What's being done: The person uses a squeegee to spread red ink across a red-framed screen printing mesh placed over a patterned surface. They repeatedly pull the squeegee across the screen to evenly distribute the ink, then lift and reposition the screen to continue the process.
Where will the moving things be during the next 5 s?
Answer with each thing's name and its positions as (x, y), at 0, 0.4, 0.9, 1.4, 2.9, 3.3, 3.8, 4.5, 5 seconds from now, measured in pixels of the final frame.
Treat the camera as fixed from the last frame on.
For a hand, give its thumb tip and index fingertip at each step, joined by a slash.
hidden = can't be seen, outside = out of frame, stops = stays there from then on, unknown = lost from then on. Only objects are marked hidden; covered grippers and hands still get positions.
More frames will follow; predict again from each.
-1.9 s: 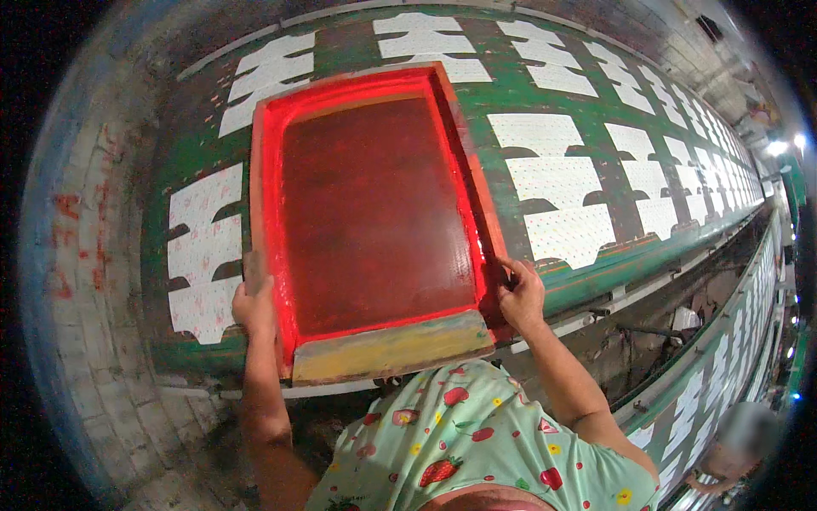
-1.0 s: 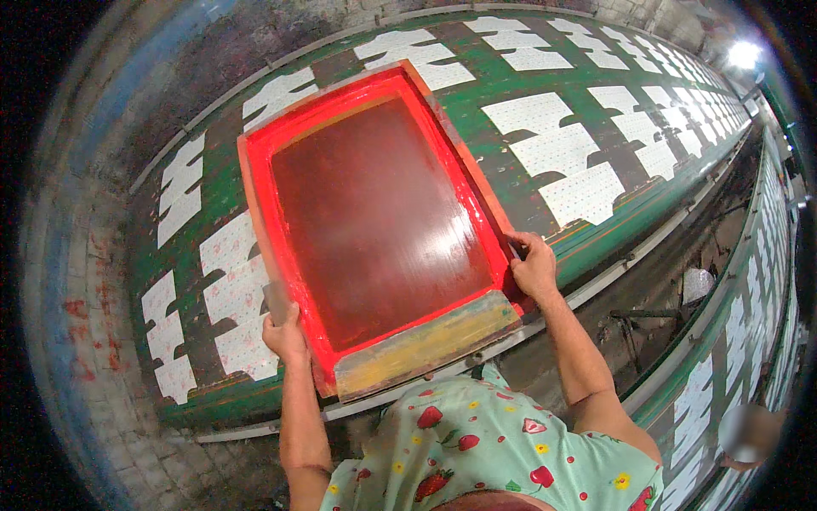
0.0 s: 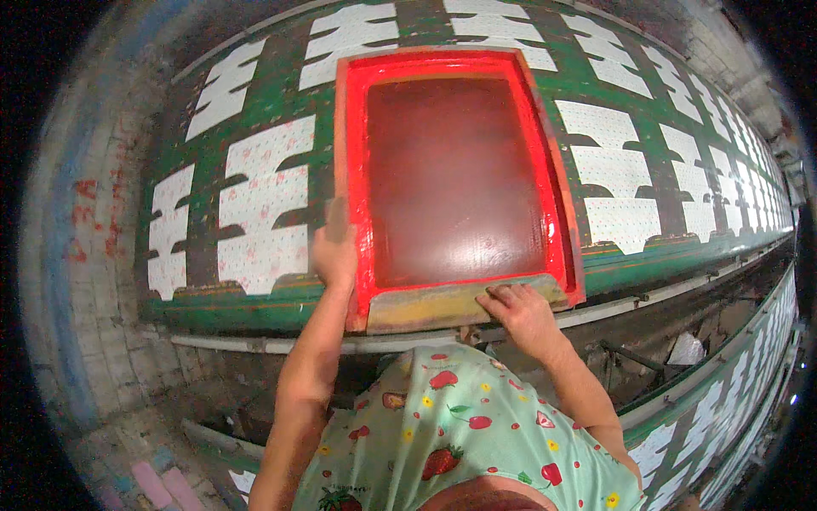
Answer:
red screen printing frame: (453, 179) (448, 185) (445, 189) (444, 179) (448, 185) (457, 183) (443, 181) (455, 182) (505, 166)
yellow-grey squeegee: (462, 304) (471, 288) (462, 296) (450, 163) (473, 247) (468, 304) (479, 305) (467, 308) (505, 293)
left hand: (352, 226)/(338, 229) (340, 216)/(330, 211) (337, 220)/(332, 213) (333, 233)/(325, 226) (341, 224)/(330, 217) (356, 221)/(329, 211) (337, 223)/(325, 223) (337, 233)/(327, 233) (363, 212)/(352, 207)
right hand: (495, 317)/(482, 297) (485, 300)/(471, 282) (477, 305)/(458, 281) (458, 169)/(445, 151) (486, 255)/(466, 237) (458, 328)/(464, 292) (555, 293)/(557, 279) (566, 258)/(569, 229) (603, 239)/(603, 216)

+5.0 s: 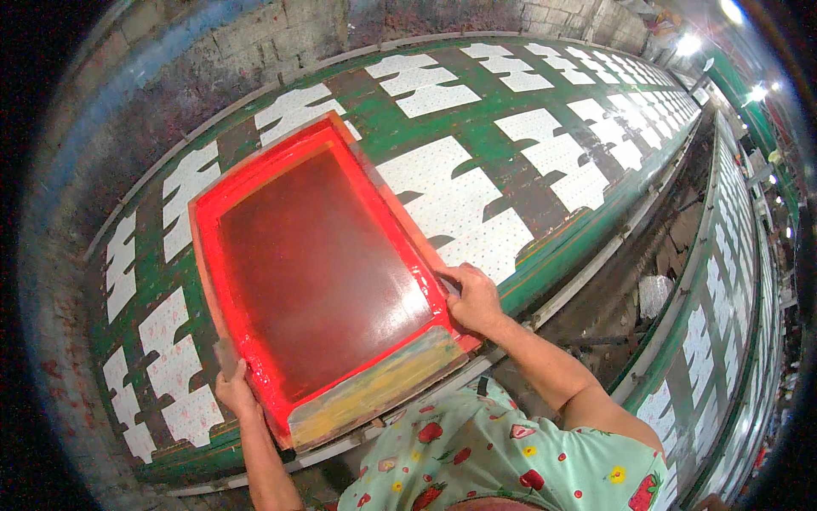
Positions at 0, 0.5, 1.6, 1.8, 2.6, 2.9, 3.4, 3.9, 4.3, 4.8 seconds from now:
red screen printing frame: (325, 275) (424, 224) (449, 212) (454, 215) (449, 215) (444, 212) (433, 209) (440, 213) (452, 219) (454, 222)
yellow-grey squeegee: (377, 387) (483, 326) (515, 295) (514, 287) (475, 247) (426, 177) (394, 125) (426, 170) (493, 256) (517, 302)
left hand: (242, 359)/(234, 357) (342, 312)/(328, 314) (388, 285)/(376, 295) (382, 282)/(372, 286) (377, 292)/(362, 290) (378, 302)/(360, 300) (378, 309)/(360, 309) (377, 304)/(362, 305) (377, 290)/(360, 291) (386, 282)/(355, 286)
right hand: (453, 291)/(442, 269) (538, 244)/(532, 224) (527, 307)/(514, 292) (520, 296)/(505, 283) (488, 250)/(464, 239) (432, 179)/(417, 173) (399, 126)/(385, 124) (433, 170)/(424, 168) (498, 258)/(484, 254) (517, 331)/(507, 300)

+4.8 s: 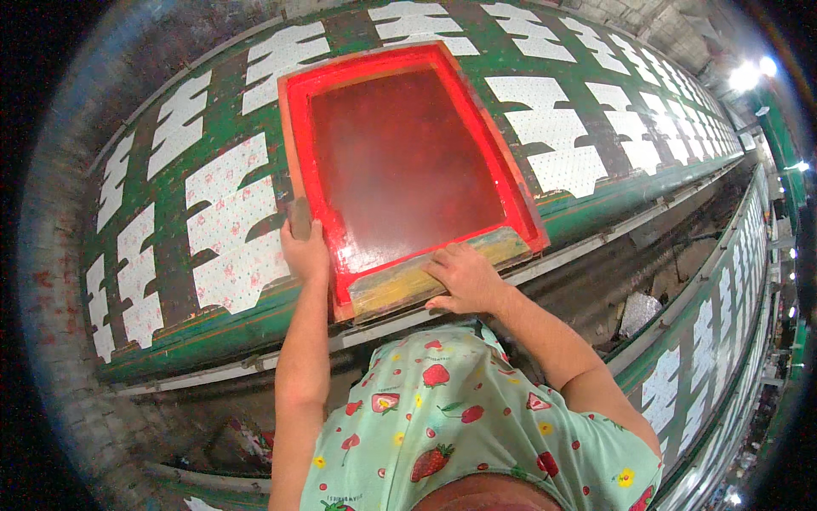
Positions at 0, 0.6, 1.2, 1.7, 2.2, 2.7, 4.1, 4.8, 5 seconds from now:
red screen printing frame: (402, 172) (406, 167) (407, 171) (432, 153) (519, 136) (539, 135) (547, 140) (541, 133) (536, 130)
yellow-grey squeegee: (440, 272) (434, 273) (439, 279) (468, 258) (566, 226) (585, 221) (593, 218) (533, 105) (515, 75)
left hand: (315, 220)/(289, 220) (300, 229)/(289, 234) (301, 236)/(292, 241) (318, 213)/(306, 213) (451, 176)/(437, 177) (483, 175)/(471, 177) (490, 163)/(473, 160) (485, 180)/(470, 177) (485, 184)/(469, 182)
right hand: (432, 304)/(429, 268) (533, 231)/(533, 213) (519, 215)/(516, 189) (547, 192)/(541, 168) (607, 182)/(605, 161) (618, 182)/(617, 165) (599, 230)/(587, 211) (538, 110)/(525, 102) (518, 81)/(506, 74)

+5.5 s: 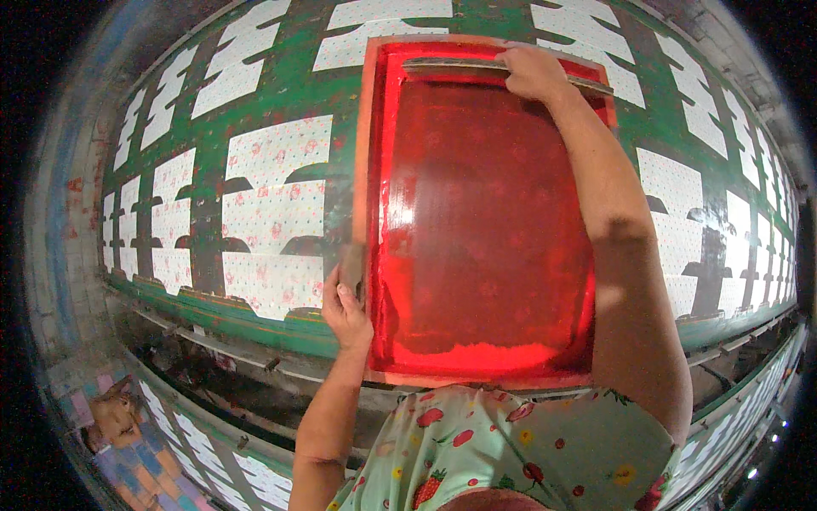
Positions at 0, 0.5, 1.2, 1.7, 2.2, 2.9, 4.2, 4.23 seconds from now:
red screen printing frame: (485, 207) (490, 230) (491, 238) (496, 227) (488, 218) (509, 220) stops
yellow-grey squeegee: (508, 70) (506, 204) (487, 318) (477, 313) (470, 314) (467, 308) stops
left hand: (341, 283)/(337, 267) (344, 266)/(346, 253) (377, 254)/(348, 234) (373, 250)/(346, 224) (365, 242)/(341, 218) (428, 241)/(398, 227) (467, 238)/(447, 227) (468, 238)/(447, 227)
right hand: (512, 76)/(500, 68) (515, 226)/(499, 215) (458, 384)/(476, 354) (469, 415)/(483, 404) (495, 414)/(502, 409) (602, 399)/(606, 398) (611, 406)/(616, 409) (611, 407)/(616, 410)

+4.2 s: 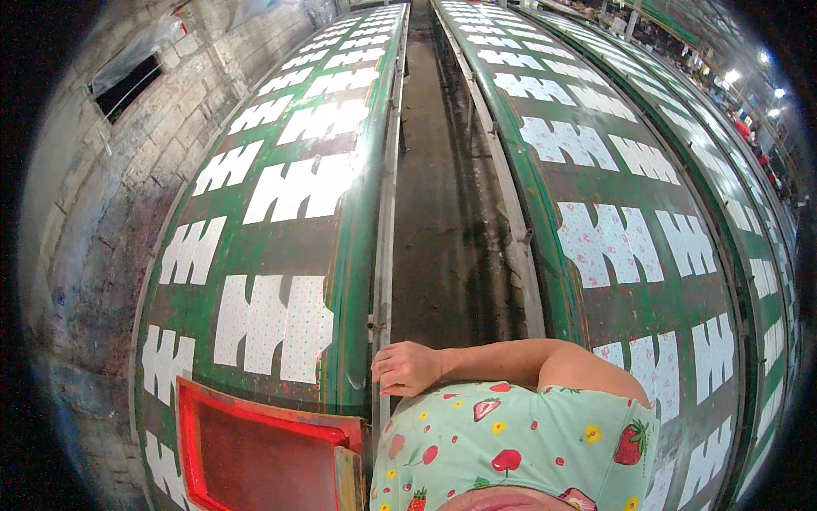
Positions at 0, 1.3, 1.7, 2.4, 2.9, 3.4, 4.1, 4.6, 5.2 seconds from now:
red screen printing frame: (268, 466) (274, 467) (273, 469) (263, 378) (272, 330) (273, 324) (278, 340) stops
yellow-grey squeegee: (349, 483) (371, 491) (369, 495) (350, 397) (356, 339) (352, 328) (349, 313) stops
left hand: (288, 486)/(286, 494) outside outside (285, 470)/(281, 476) (290, 426)/(287, 437) (283, 410)/(287, 428) (283, 407)/(285, 427) (280, 396)/(281, 417) (277, 401)/(278, 422)
right hand: (384, 394)/(388, 385) (350, 414)/(323, 398) (338, 411)/(313, 404) (334, 295)/(314, 289) (349, 252)/(327, 249) (348, 249)/(331, 247) (374, 232)/(363, 223) (371, 254)/(358, 249) (368, 268)/(356, 262)

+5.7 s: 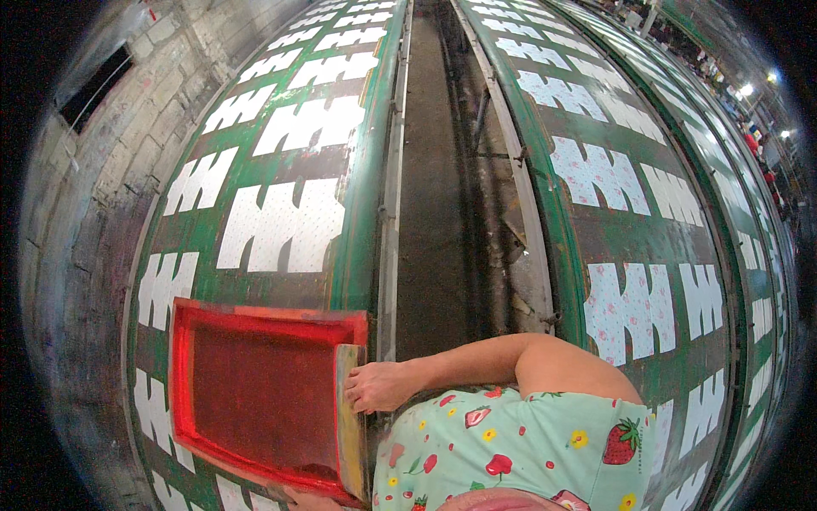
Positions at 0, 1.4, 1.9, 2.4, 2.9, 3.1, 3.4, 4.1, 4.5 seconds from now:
yellow-grey squeegee: (349, 419) (354, 425) (322, 417) (224, 385) (186, 367) (192, 367) (235, 387) (358, 414) (353, 421)
left hand: (282, 481)/(285, 494) (290, 488)/(285, 487) (295, 487)/(288, 486) (301, 493)/(294, 493) (312, 496)/(307, 495) (309, 498)/(303, 497) (304, 495)/(299, 493) (292, 472)/(281, 490) (292, 480)/(282, 489)
right hand: (370, 413)/(362, 409) (369, 416)/(349, 430) (335, 413)/(317, 427) (227, 385)/(220, 397) (188, 370)/(183, 377) (193, 373)/(190, 377) (236, 391)/(233, 397) (379, 434)/(347, 428) (383, 410)/(359, 404)

